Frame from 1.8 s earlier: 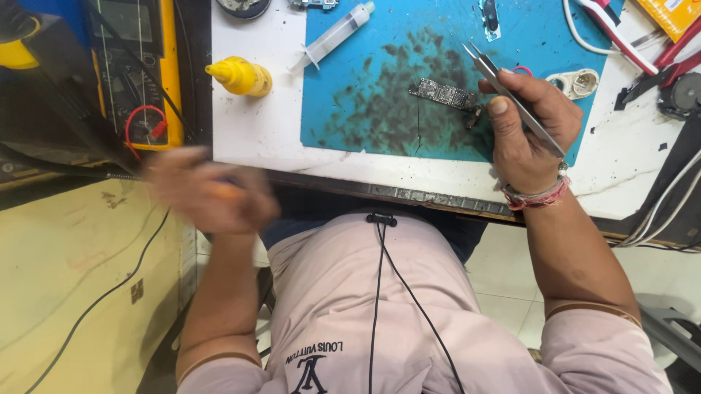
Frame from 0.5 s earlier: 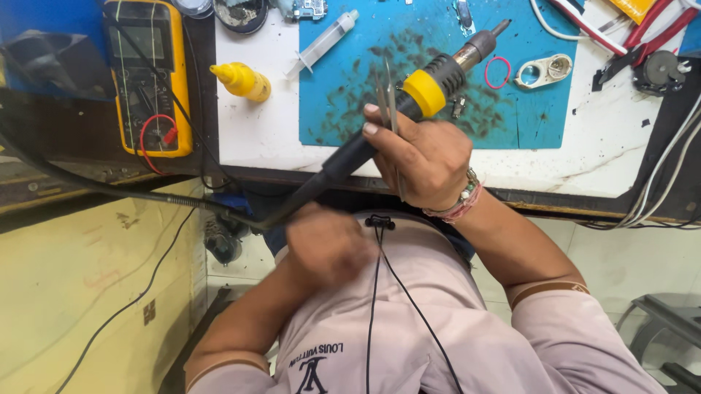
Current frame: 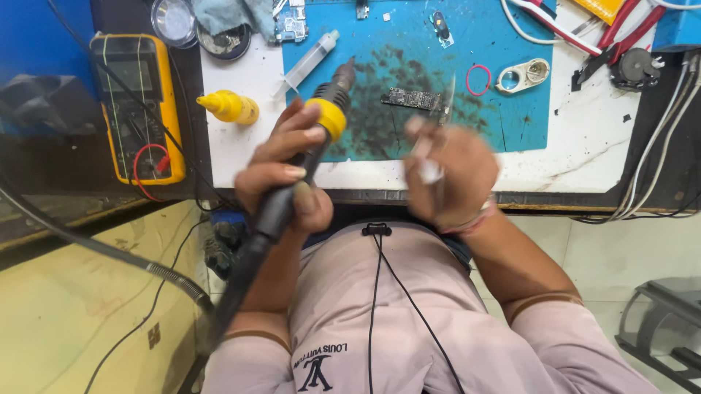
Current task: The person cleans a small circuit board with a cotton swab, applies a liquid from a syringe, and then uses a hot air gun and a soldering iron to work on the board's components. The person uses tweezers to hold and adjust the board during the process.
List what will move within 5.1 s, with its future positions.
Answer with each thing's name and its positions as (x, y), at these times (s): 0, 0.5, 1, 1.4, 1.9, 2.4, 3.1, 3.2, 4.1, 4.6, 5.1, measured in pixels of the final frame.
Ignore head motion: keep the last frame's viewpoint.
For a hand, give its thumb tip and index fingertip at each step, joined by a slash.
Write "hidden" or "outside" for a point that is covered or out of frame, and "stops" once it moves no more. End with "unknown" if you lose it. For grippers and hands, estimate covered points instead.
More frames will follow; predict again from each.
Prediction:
black and yellow hot air gun: (305, 153) (307, 75) (338, 37) (326, 49) (329, 57) (330, 55) (330, 55) (331, 55) (333, 60) (333, 58) (336, 54)
metal tweezers: (444, 142) (444, 103) (453, 94) (472, 80) (462, 97) (456, 101) (456, 101) (456, 101) (485, 88) (464, 102) (460, 105)
left hand: (305, 194)/(288, 160) (336, 16)/(314, 30) outside/(360, 0) outside outside outside/(342, 2) outside/(342, 8) outside/(342, 8) outside outside outside/(354, 3)
right hand: (408, 149)/(412, 143) (424, 108)/(425, 93) (425, 90)/(430, 68) (440, 80)/(442, 63) (429, 93)/(432, 84) (424, 98)/(426, 86) (424, 96)/(428, 86) (423, 97)/(427, 87) (452, 86)/(462, 73) (431, 103)/(437, 86) (428, 107)/(432, 92)

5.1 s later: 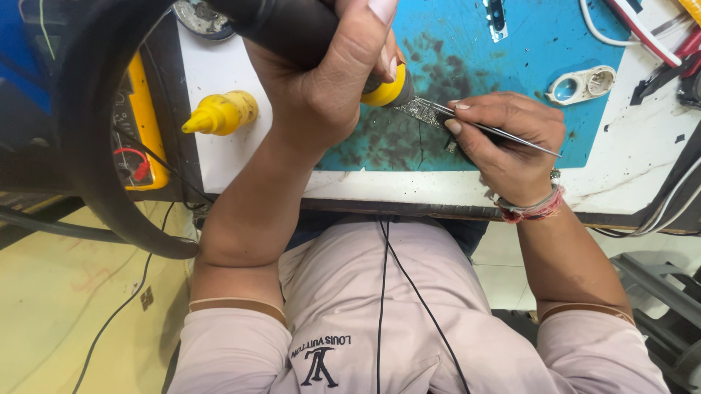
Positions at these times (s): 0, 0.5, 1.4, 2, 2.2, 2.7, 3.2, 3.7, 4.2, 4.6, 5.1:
left hand: outside/(383, 39) (376, 1)/(373, 36) (372, 3)/(371, 26) (376, 5)/(375, 23) (378, 2)/(381, 32) stops

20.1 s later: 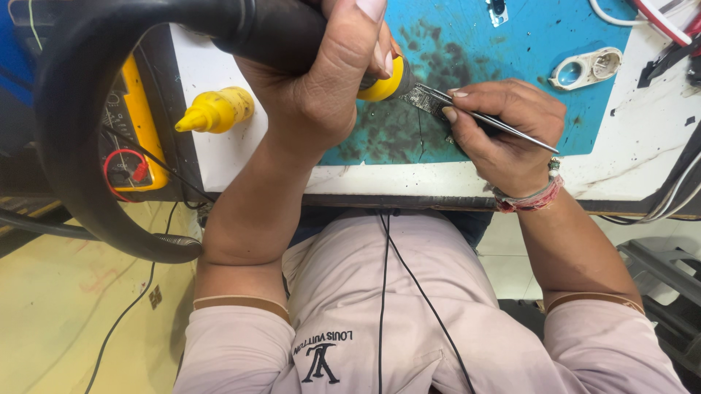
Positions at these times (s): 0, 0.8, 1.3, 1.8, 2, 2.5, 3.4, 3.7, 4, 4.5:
black and yellow hot air gun: (334, 58) (328, 61) (322, 63) (321, 64) (322, 65) (312, 79) (136, 279) outside outside outside
left hand: outside/(372, 38) (361, 1)/(359, 35) (353, 2)/(345, 46) (349, 8)/(341, 51) (347, 8)/(343, 53) (329, 21)/(328, 55) outside/(44, 346) outside/(0, 277) outside/(12, 172) outside

